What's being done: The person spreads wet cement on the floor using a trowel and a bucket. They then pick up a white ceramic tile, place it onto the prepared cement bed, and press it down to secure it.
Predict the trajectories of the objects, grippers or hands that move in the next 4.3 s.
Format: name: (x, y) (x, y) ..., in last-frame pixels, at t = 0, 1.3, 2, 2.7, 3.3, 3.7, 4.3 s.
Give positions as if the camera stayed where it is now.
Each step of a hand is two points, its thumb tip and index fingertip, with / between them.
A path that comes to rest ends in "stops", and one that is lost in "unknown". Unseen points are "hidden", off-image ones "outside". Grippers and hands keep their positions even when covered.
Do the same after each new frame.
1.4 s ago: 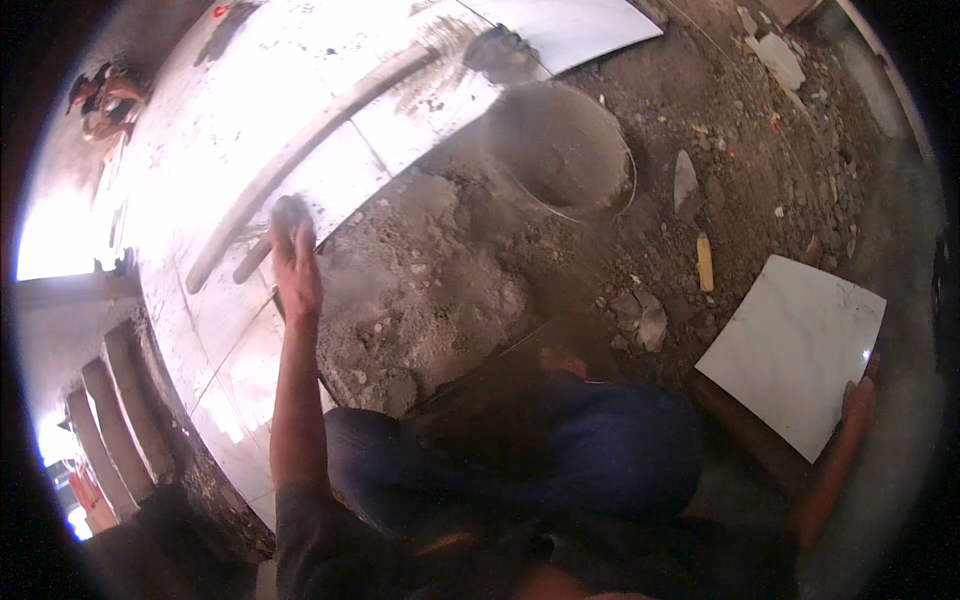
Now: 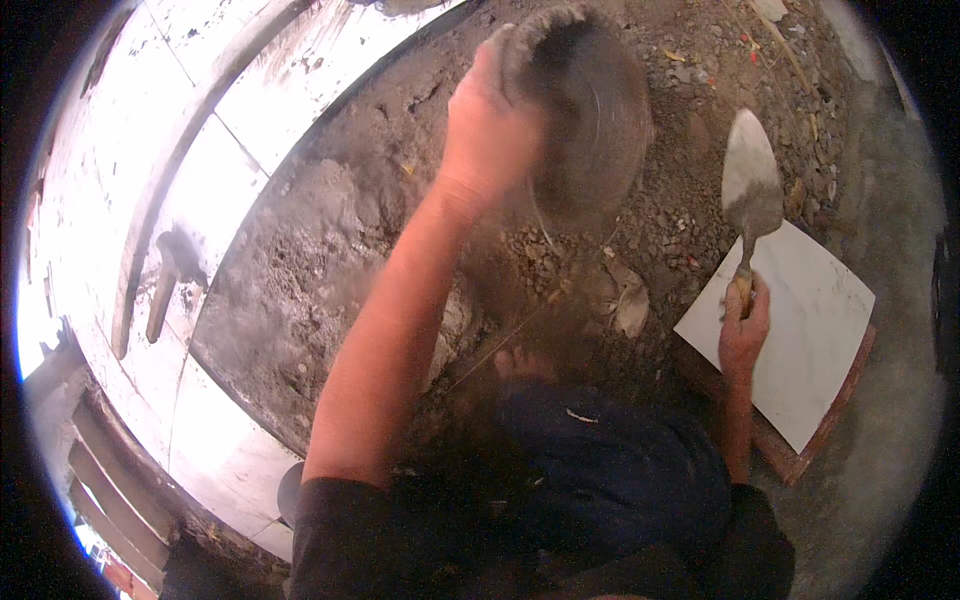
trowel with wooden handle: (750, 207) (342, 330) (241, 343) (276, 289) (279, 366) (344, 273) (565, 60)
grey cement bucket: (578, 123) (490, 107) stops
left hand: (540, 96)/(517, 32) (288, 518)/(279, 528) (373, 581)/(358, 593) (376, 581)/(406, 576) (371, 565)/(409, 568) (372, 558)/(407, 561) (367, 569)/(403, 569)
right hand: (731, 282)/(738, 272) (602, 273)/(579, 222) (311, 329)/(288, 317) (326, 302)/(334, 286) (311, 352)/(326, 346) (383, 257)/(407, 255) (647, 87)/(656, 70)

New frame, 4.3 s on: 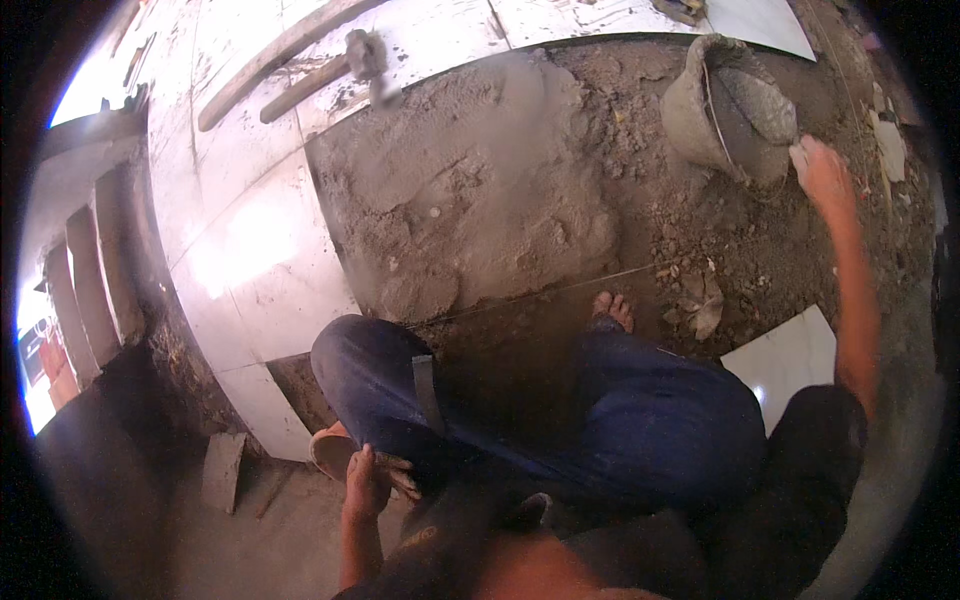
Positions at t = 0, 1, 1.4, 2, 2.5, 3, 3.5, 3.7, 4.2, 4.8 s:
trowel with wooden handle: (771, 117) (790, 144) (600, 143) (354, 123) (371, 159) (377, 136) (418, 126) (398, 146) (377, 204) (382, 225)
left hand: (361, 449)/(396, 464) (358, 458)/(403, 481) (363, 452)/(411, 470) (377, 441)/(421, 454) (377, 443)/(420, 458) (375, 444)/(417, 457) (368, 447)/(410, 461) (367, 444)/(407, 458) (360, 454)/(401, 466) (357, 454)/(398, 469)
right hand: (788, 161)/(796, 154) (822, 185)/(820, 174) (688, 179)/(675, 174) (399, 133)/(394, 119) (417, 162)/(417, 152) (406, 130)/(419, 124) (453, 122)/(467, 120) (418, 136)/(433, 131) (413, 175)/(424, 167) (407, 193)/(423, 184)

